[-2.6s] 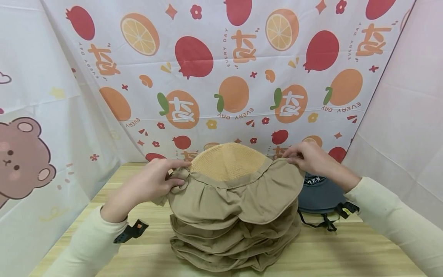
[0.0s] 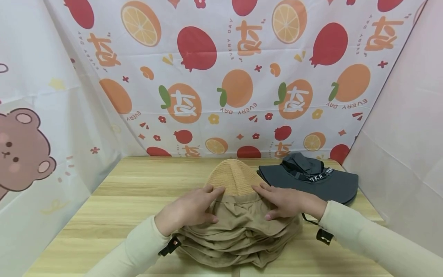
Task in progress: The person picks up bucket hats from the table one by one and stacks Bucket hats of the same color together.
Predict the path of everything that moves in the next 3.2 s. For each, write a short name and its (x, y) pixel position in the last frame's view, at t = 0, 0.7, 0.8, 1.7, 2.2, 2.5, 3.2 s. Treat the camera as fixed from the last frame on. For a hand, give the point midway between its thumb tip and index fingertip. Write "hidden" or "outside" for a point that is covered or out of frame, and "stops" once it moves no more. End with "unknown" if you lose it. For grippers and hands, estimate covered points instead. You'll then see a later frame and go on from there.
left hand: (209, 205) (202, 199) (203, 199) (203, 199) (203, 198) (203, 196) (209, 199)
right hand: (246, 202) (239, 198) stops

